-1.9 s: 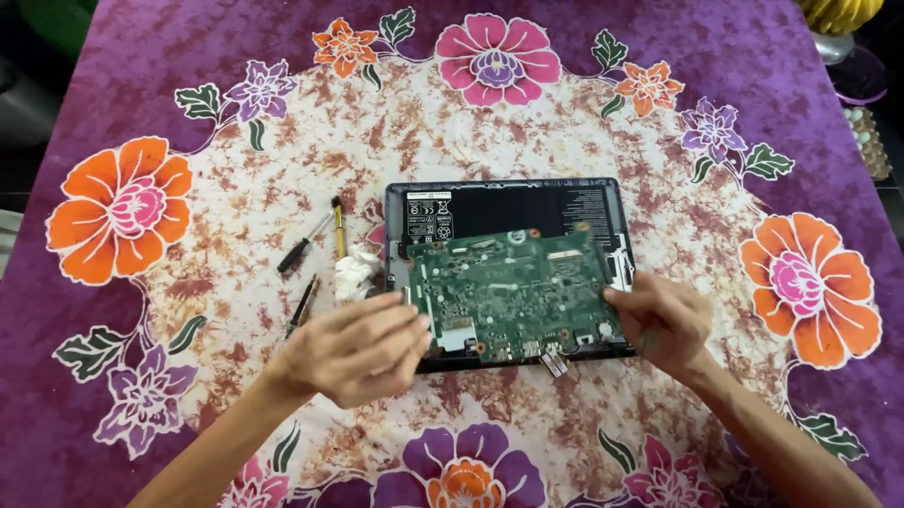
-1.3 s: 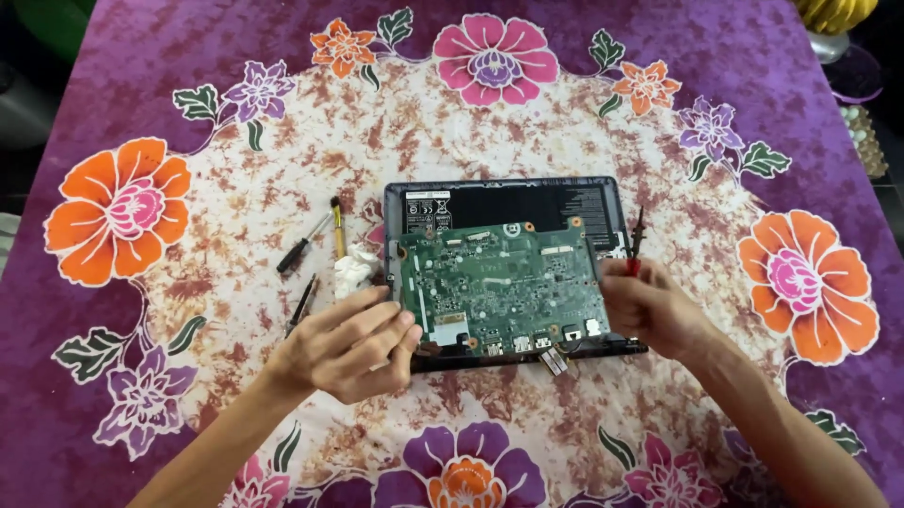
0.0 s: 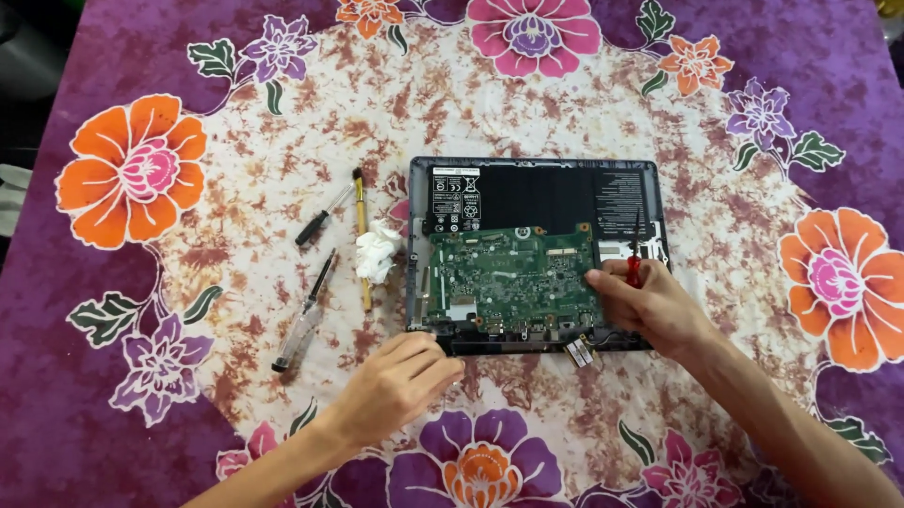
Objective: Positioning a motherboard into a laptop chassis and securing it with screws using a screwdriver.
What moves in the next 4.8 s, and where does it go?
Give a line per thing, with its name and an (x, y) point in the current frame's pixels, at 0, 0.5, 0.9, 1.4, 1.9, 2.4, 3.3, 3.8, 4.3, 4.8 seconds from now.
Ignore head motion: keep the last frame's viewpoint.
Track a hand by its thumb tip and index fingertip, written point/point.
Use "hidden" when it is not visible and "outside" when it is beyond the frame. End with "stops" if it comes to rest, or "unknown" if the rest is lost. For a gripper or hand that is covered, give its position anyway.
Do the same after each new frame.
green motherboard: (513, 279) (518, 278) (512, 284) (509, 289) (503, 288) (499, 290) stops
red-handled screwdriver: (634, 262) (640, 264) (630, 269) (619, 274) (619, 272) (614, 275) (606, 276) (599, 276) (590, 283) (584, 287)
left hand: (455, 377)/(459, 369) (449, 379)/(464, 363) (452, 363)/(433, 294) (450, 360)/(448, 343) (448, 386)/(450, 379) (425, 364)/(426, 369) (408, 342)/(413, 321) (412, 338)/(409, 299) (412, 337)/(414, 306) (423, 340)/(421, 313)
right hand: (592, 277)/(630, 297) (596, 278)/(631, 297) (588, 283)/(623, 301) (583, 287)/(615, 306) (579, 286)/(607, 306) (576, 290)/(594, 314) (572, 293)/(594, 316) (567, 292)/(598, 315) (567, 297)/(595, 323) (565, 301)/(595, 324)

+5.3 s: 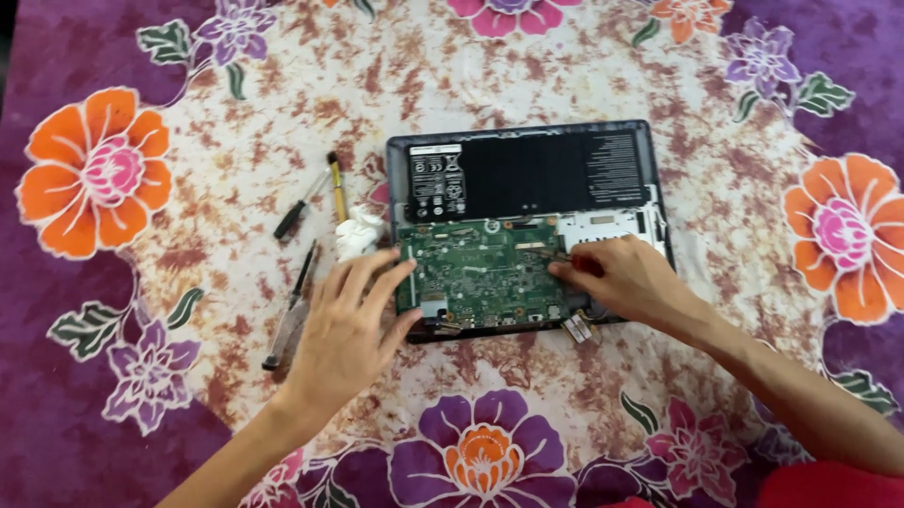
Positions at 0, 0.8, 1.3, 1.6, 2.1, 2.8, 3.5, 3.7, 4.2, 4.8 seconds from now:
green motherboard: (483, 275) (488, 275) (489, 276) (489, 277) (489, 277) (481, 263) (475, 246) (466, 239) (400, 229) (427, 279)
red-handled screwdriver: (581, 262) (596, 261) (540, 214) (571, 201) (581, 216) (603, 202) (585, 170) (566, 154) (556, 174) (556, 174)
left hand: (424, 310)/(417, 264) (449, 325)/(457, 248) (440, 330)/(464, 251) (441, 328)/(463, 251) (445, 326)/(469, 242) (412, 236)/(397, 200) (402, 217)/(385, 199) (387, 207)/(371, 194) (299, 208)/(290, 199) (338, 244)/(329, 232)
right hand: (558, 271)/(586, 284) (560, 284)/(553, 235) (540, 224)/(529, 214) (557, 222)/(559, 220) (568, 239)/(577, 244) (569, 227)/(569, 237) (578, 199)/(573, 195) (579, 159)/(572, 156) (539, 226)/(523, 218) (534, 264)/(518, 231)

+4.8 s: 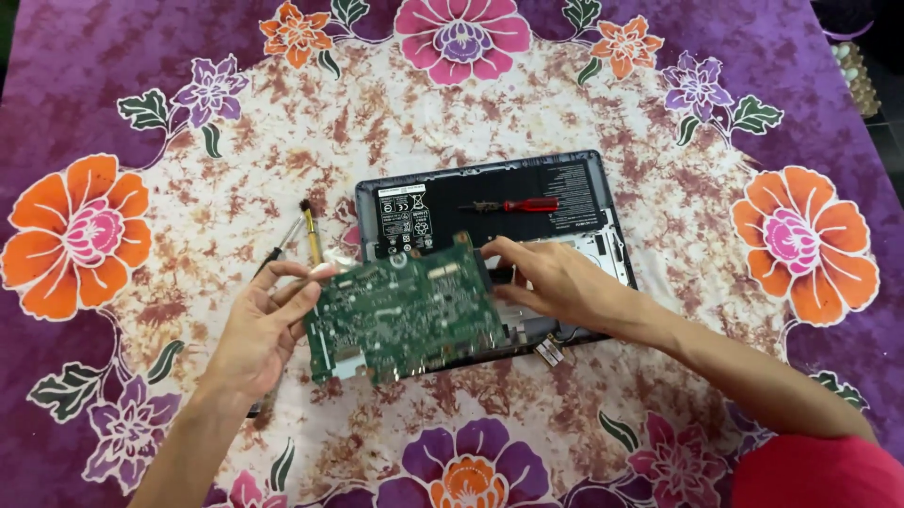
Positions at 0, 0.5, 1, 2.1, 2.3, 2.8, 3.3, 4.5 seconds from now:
green motherboard: (400, 313) (442, 342) (453, 325) (452, 307) (451, 306) stops
left hand: (310, 286)/(301, 276) (376, 302)/(365, 287) (390, 286)/(377, 271) (386, 272)/(371, 257) (388, 271)/(373, 258) (393, 291)/(394, 278) (424, 375)/(409, 355) (441, 383)/(432, 369)
right hand: (498, 291)/(481, 261) (507, 269)/(489, 262) (502, 263)/(483, 268) (484, 254)/(478, 248) (509, 285)/(501, 251) (530, 345)/(516, 293) (533, 342)/(512, 284) (542, 339)/(513, 280)

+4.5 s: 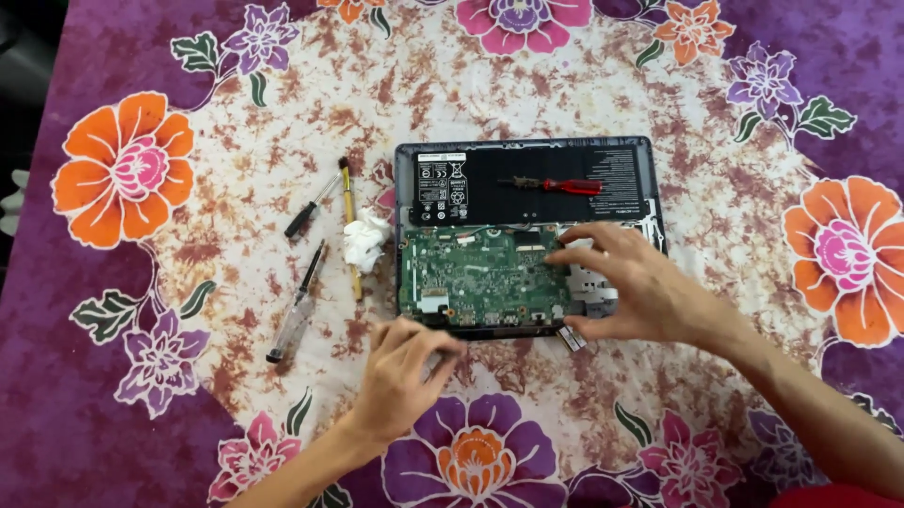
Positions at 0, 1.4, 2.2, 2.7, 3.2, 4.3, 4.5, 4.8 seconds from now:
left hand: (460, 357)/(454, 343) (419, 308)/(412, 265) (428, 309)/(419, 281) (427, 307)/(411, 270) (422, 326)/(416, 266) (402, 290)/(386, 267) (407, 308)/(389, 283) (404, 307)/(391, 284)
right hand: (569, 326)/(547, 263) (545, 313)/(535, 265) (546, 310)/(533, 269) (543, 319)/(534, 265) (551, 320)/(537, 268) (665, 241)/(659, 216) (656, 250)/(658, 223) (655, 254)/(656, 224)

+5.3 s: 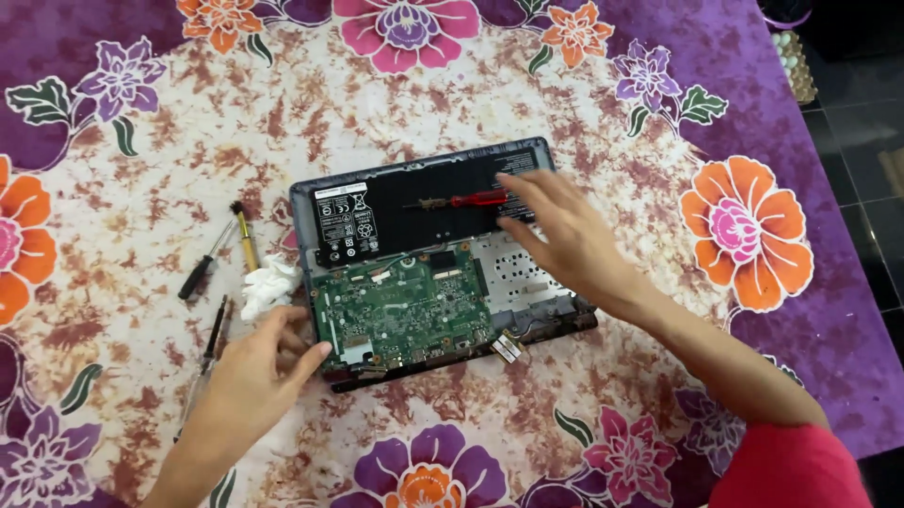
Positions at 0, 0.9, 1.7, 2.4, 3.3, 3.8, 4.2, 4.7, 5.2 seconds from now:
red-handled screwdriver: (463, 200) (467, 302) (468, 335) (477, 345) (497, 304) (494, 318) (496, 327) stops
left hand: (329, 350)/(311, 320) (427, 325)/(418, 300) (436, 352)/(422, 303) (432, 349)/(420, 327) (448, 361)/(430, 320) (443, 353)/(432, 336) (459, 374)/(440, 340) (444, 358)/(436, 344) (439, 350)/(434, 336)
right hand: (501, 224)/(502, 177) (487, 313)/(470, 310) (484, 326)/(466, 358) (493, 329)/(466, 358) (510, 309)/(495, 294) (508, 316)/(498, 310) (513, 311)/(506, 321) (506, 321)/(503, 327) (493, 337)/(493, 334)

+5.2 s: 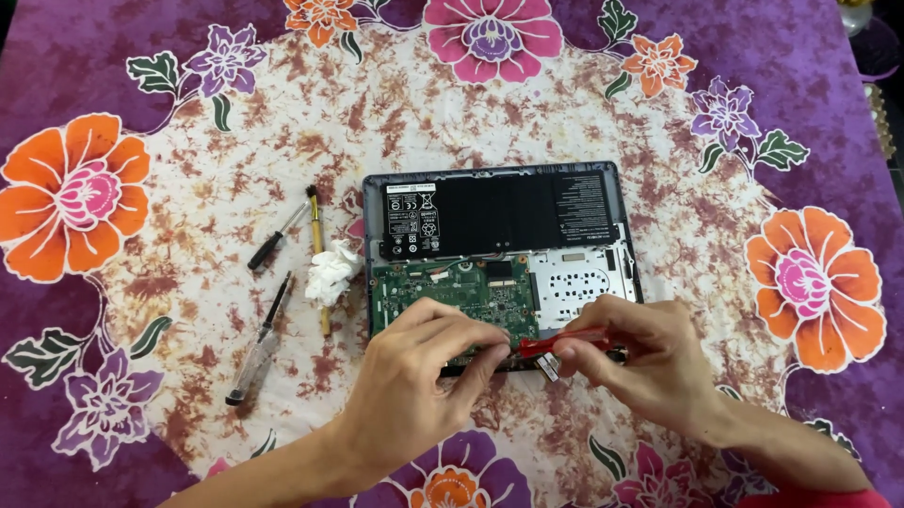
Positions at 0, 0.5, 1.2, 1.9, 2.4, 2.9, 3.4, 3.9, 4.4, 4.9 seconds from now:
red-handled screwdriver: (557, 343) (553, 358) (600, 346) (585, 340) (572, 330) (578, 321) (578, 312) (703, 284) (691, 330) (686, 329)
left hand: (506, 352)/(502, 338) (505, 352)/(507, 354) (482, 325)/(484, 319) (474, 309)/(483, 280) (474, 299)/(478, 287) (474, 301)/(485, 281) (479, 302)/(489, 282) (498, 302)/(503, 286) (497, 311)/(499, 299) (498, 312)/(501, 298)
right hand: (559, 348)/(556, 346) (563, 385)/(562, 354) (633, 366)/(654, 328) (604, 357)/(625, 336) (597, 353)/(612, 330) (604, 343)/(623, 317) (601, 336)/(614, 307) (701, 295)/(707, 272) (691, 333)/(696, 325) (681, 332)/(687, 322)

